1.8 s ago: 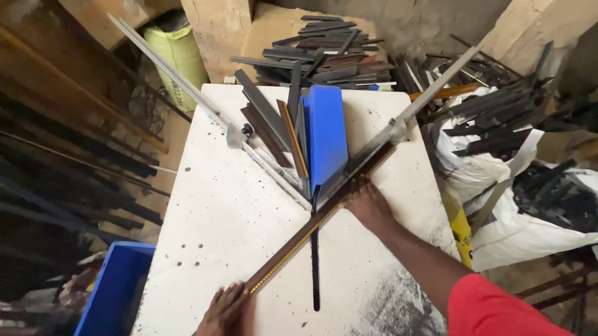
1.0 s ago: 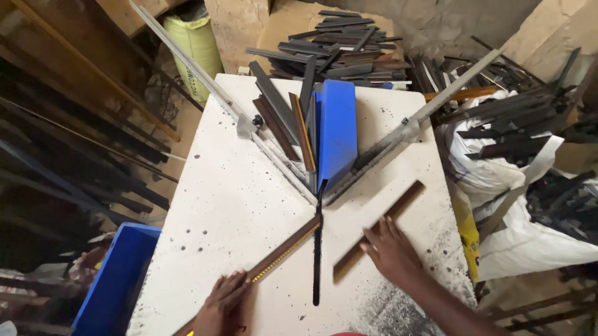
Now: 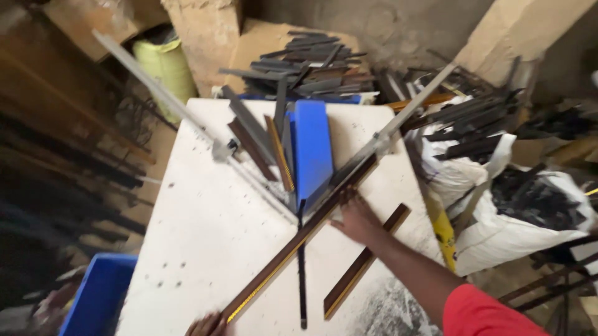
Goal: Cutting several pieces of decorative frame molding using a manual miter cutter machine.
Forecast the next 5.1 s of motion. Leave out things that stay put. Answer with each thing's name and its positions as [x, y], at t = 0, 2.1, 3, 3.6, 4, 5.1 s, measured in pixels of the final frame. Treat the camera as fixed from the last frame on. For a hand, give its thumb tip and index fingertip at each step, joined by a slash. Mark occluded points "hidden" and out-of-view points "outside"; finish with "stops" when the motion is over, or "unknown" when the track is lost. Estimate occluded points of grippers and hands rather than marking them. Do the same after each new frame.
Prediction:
long brown gold-trimmed molding strip: [294, 245] [296, 246] [268, 284] [306, 236] [300, 238] [287, 278]
short brown gold-trimmed molding piece: hidden hidden [367, 263] [385, 260] stops
left hand: [234, 335]/[234, 319] [229, 322]/[225, 310] outside/[239, 310] unknown
right hand: [327, 223]/[344, 193] [330, 220]/[350, 187] [346, 267]/[353, 244] [332, 221]/[343, 199] [329, 217]/[349, 183] [335, 280]/[345, 251]

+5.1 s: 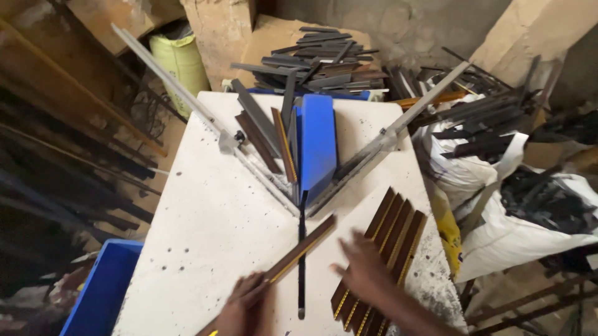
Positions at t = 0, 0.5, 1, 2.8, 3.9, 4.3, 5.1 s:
long brown gold-trimmed molding strip: [285, 264] [303, 230] [302, 226] [304, 227] [279, 270] [303, 233] [280, 240]
short brown gold-trimmed molding piece: [363, 250] [378, 237] stops
right hand: [331, 267]/[342, 240] [327, 211]/[346, 187] [333, 203]/[352, 175] [333, 207]/[353, 176] [345, 261]/[355, 236] [339, 211]/[348, 189] [337, 198]/[356, 172]

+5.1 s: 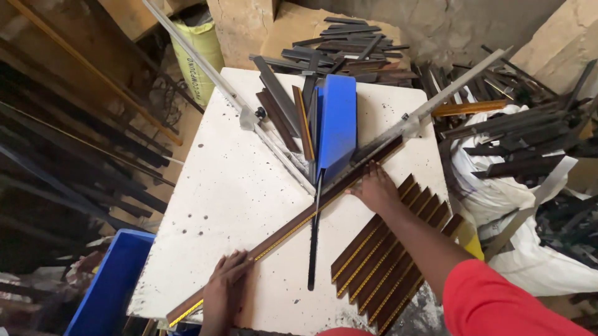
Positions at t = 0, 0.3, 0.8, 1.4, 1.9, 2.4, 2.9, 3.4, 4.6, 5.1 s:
long brown gold-trimmed molding strip: [285, 231] [264, 259] [329, 246] [352, 191] [363, 181] [352, 210] [248, 237] [268, 231] [218, 240] [130, 295]
short brown gold-trimmed molding piece: hidden [363, 190] [368, 235] [368, 235] [368, 235] [368, 235] [368, 235] hidden [359, 258] [284, 226]
left hand: [244, 272]/[249, 257] [244, 280]/[250, 263] [287, 248]/[289, 236] [204, 287]/[205, 271] [208, 265]/[208, 255] [209, 270]/[209, 260] [286, 251]/[269, 232] [288, 206]/[283, 188] [275, 223]/[260, 204] [294, 233]/[278, 213]
right hand: [346, 191]/[368, 165] [349, 211]/[360, 183] [319, 259]/[332, 230] [345, 206]/[365, 178] [346, 198]/[361, 191] [370, 180]/[373, 180] [336, 244]/[334, 228] [426, 255]/[413, 241] [404, 219]/[400, 210] [338, 243]/[335, 232]

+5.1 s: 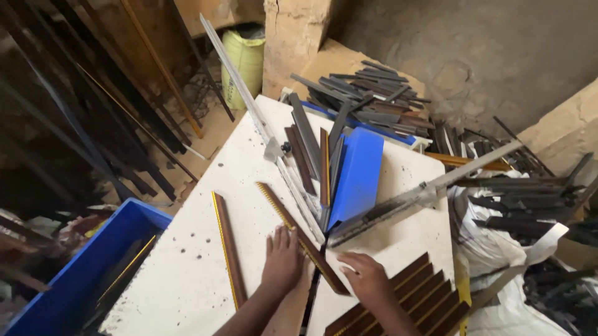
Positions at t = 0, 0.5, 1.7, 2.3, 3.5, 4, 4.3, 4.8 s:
short brown gold-trimmed molding piece: [402, 290] [402, 290] [402, 290] [402, 290] [374, 304] [301, 238] [302, 219] [304, 206]
short brown gold-trimmed molding piece: [392, 283] [392, 283] [355, 257] [298, 222] [266, 234] [229, 248] stops
short brown gold-trimmed molding piece: [302, 239] [304, 219] [222, 249] [216, 255] stops
left hand: [303, 251]/[292, 228] [299, 221]/[295, 195] [254, 267]/[243, 244] [301, 217]/[294, 200] [282, 252]/[272, 221] [311, 261]/[298, 235] [300, 222]/[296, 204] [307, 227]/[298, 191]
right hand: [344, 270]/[344, 258] [432, 322]/[430, 312] [403, 275]/[404, 264] [426, 318]/[423, 305] [422, 287]/[423, 276] [360, 281]/[358, 271] [423, 316]/[419, 304] [442, 318]/[438, 307]

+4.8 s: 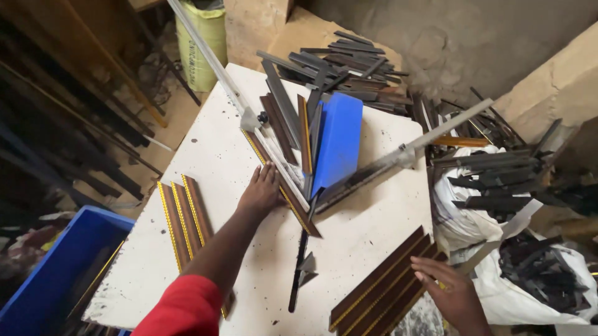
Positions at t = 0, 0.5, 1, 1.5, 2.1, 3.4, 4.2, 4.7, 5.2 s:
short brown gold-trimmed molding piece: [383, 285] [383, 285] [383, 285] [383, 285] [383, 285] [386, 250] [525, 236] [370, 256] [382, 261]
short brown gold-trimmed molding piece: [376, 277] [363, 289] [290, 251] [271, 212] [268, 182] stops
short brown gold-trimmed molding piece: [281, 184] [261, 180] [194, 208] stops
left hand: [288, 204]/[276, 169] [281, 204]/[272, 173] [250, 271]/[244, 246] [276, 210]/[272, 189] [282, 200]/[271, 166] [282, 206]/[270, 168] stops
right hand: [420, 276]/[416, 267] [405, 257]/[396, 242] [359, 253]/[360, 245] [398, 277]/[396, 268] [419, 278]/[417, 266] [447, 277]/[445, 263] [509, 295]/[503, 282] [415, 296]/[415, 264] [442, 281]/[415, 254]

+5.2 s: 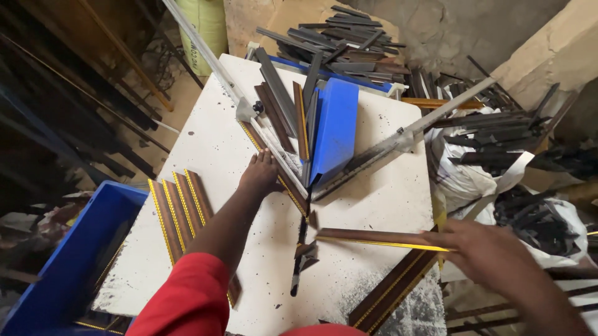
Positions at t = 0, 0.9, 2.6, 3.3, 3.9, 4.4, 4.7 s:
short brown gold-trimmed molding piece: [390, 280] [390, 280] [390, 280] [383, 296] [301, 230] [268, 204] [271, 185]
short brown gold-trimmed molding piece: [388, 239] [506, 210] [270, 192] [270, 170] [191, 204] stops
short brown gold-trimmed molding piece: [275, 168] [284, 163] [143, 232] stops
left hand: [284, 192]/[271, 153] [287, 188]/[274, 148] [275, 211]/[267, 177] [283, 192]/[272, 157] [262, 250]/[256, 228] [268, 199]/[264, 181] [280, 203]/[267, 166]
right hand: [448, 258]/[420, 232] [535, 297]/[536, 269] unknown

